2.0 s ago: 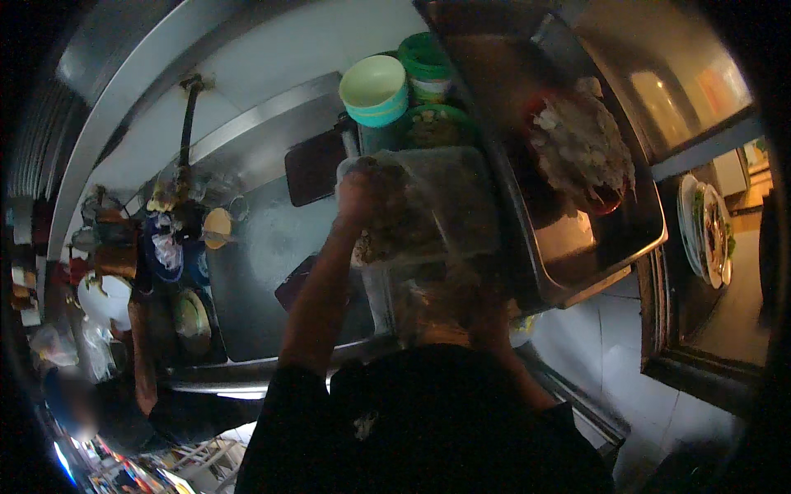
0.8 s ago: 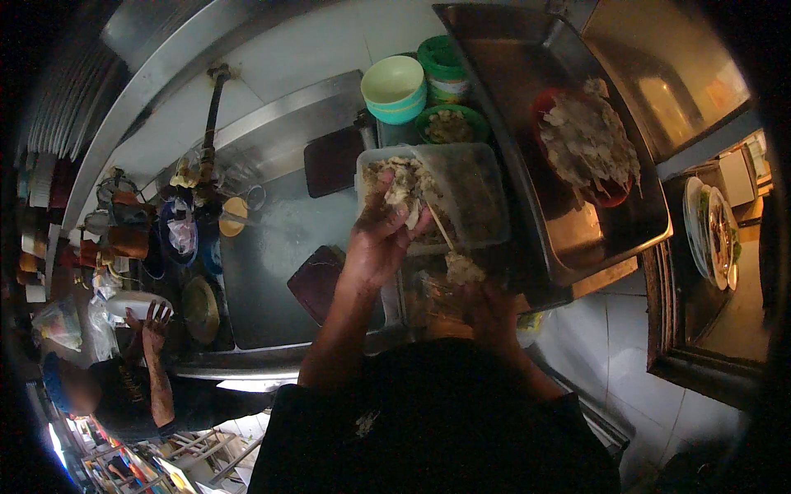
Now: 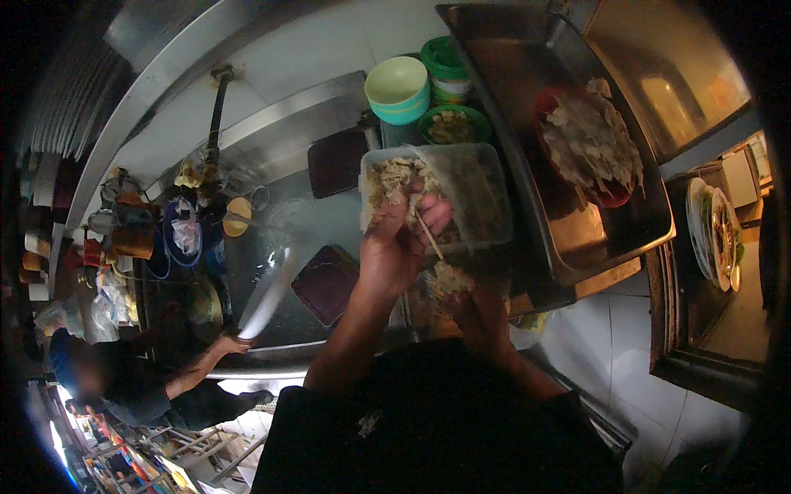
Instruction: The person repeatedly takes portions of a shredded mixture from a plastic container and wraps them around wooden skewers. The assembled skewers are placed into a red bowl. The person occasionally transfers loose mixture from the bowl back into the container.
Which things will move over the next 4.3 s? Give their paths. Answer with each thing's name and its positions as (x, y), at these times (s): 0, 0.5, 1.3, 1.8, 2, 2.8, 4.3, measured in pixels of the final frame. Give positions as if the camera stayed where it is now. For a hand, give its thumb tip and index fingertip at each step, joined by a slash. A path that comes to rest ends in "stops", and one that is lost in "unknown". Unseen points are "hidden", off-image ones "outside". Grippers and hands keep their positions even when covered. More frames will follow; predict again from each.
wooden skewer loaded with meat: (447, 272) (442, 280) (434, 299) (443, 275) (454, 271) (442, 255) (437, 269)
clump of shredded meat: (408, 205) (399, 215) (392, 248) (421, 258) (425, 255) (436, 245) hidden
small piece of shredded meat: hidden hidden hidden hidden hidden (406, 186) (409, 223)
left hand: (400, 200)/(417, 186) (387, 209)/(408, 203) (388, 240)/(409, 237) (427, 251)/(440, 246) (424, 226)/(430, 227) (394, 172)/(414, 172) (400, 207)/(419, 210)
right hand: (460, 302)/(468, 305) (455, 316)/(462, 319) (444, 333)/(446, 331) (446, 323)/(444, 318) (471, 312)/(469, 304) (463, 289)/(464, 296) (457, 303)/(460, 310)

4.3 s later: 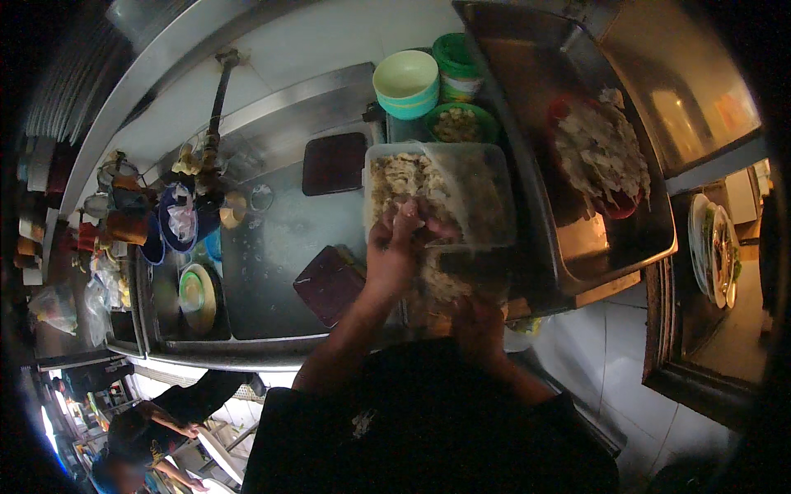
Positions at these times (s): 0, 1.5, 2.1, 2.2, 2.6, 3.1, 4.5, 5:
wooden skewer loaded with meat: (438, 269) (546, 219) (637, 152) (621, 135) (621, 135) (621, 135) hidden hidden
left hand: (406, 205)/(424, 209) (411, 211)/(442, 180) (379, 214)/(385, 207) (364, 215)/(368, 210) (356, 187)/(359, 185) (373, 159)/(376, 152) (436, 207)/(446, 189) (431, 198)/(436, 177)
right hand: (456, 305)/(459, 312) (566, 289)/(563, 288) (678, 189)/(669, 190) (675, 211)/(668, 204) (460, 330)/(460, 313) (496, 212)/(507, 199) (482, 232)/(486, 226) (485, 222)/(487, 217)

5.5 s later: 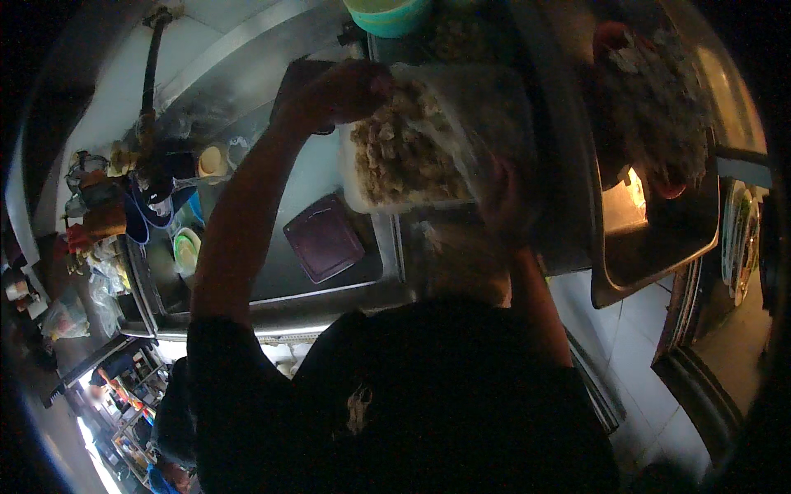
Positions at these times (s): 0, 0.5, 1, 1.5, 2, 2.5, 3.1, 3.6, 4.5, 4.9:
left hand: (379, 92)/(389, 86) (421, 179)/(431, 158) (417, 147)/(398, 121) (426, 139)/(398, 102) (378, 132)/(393, 101) (388, 124)/(418, 102) (387, 121)/(420, 98) (385, 124)/(406, 95) (375, 115)/(395, 96) (385, 132)/(407, 106)
right hand: (503, 163)/(506, 154) (506, 173)/(514, 160) (502, 177)/(509, 166) (497, 177)/(503, 163) (492, 176)/(492, 167) (492, 175)/(495, 166) (494, 174)/(494, 165) (489, 177)/(490, 168) (493, 176)/(492, 168) (495, 176)/(494, 167)

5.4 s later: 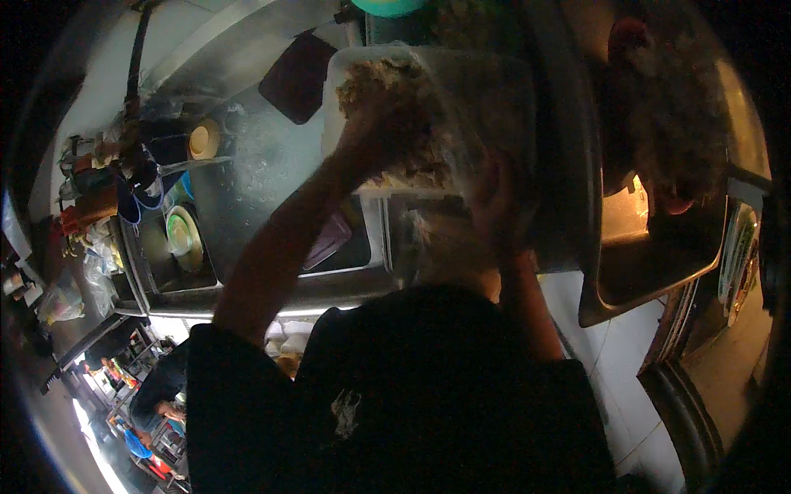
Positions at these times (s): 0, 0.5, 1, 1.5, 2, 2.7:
wooden skewer: (452, 146) (433, 150) (426, 192) (409, 216) (403, 233) (403, 280)
pale strip of shredded meat: hidden (372, 119) (318, 187) (348, 198) (344, 214) (346, 276)
left hand: (416, 132)/(417, 108) (364, 134)/(381, 108) (314, 216)/(342, 146) (322, 193)/(354, 173) (304, 189)/(370, 161) (326, 253)/(375, 258)
right hand: (488, 161)/(489, 148) (466, 202)/(465, 185) (448, 246)/(439, 230) (437, 270)/(436, 253) (427, 284)/(422, 268) (424, 329)/(421, 311)

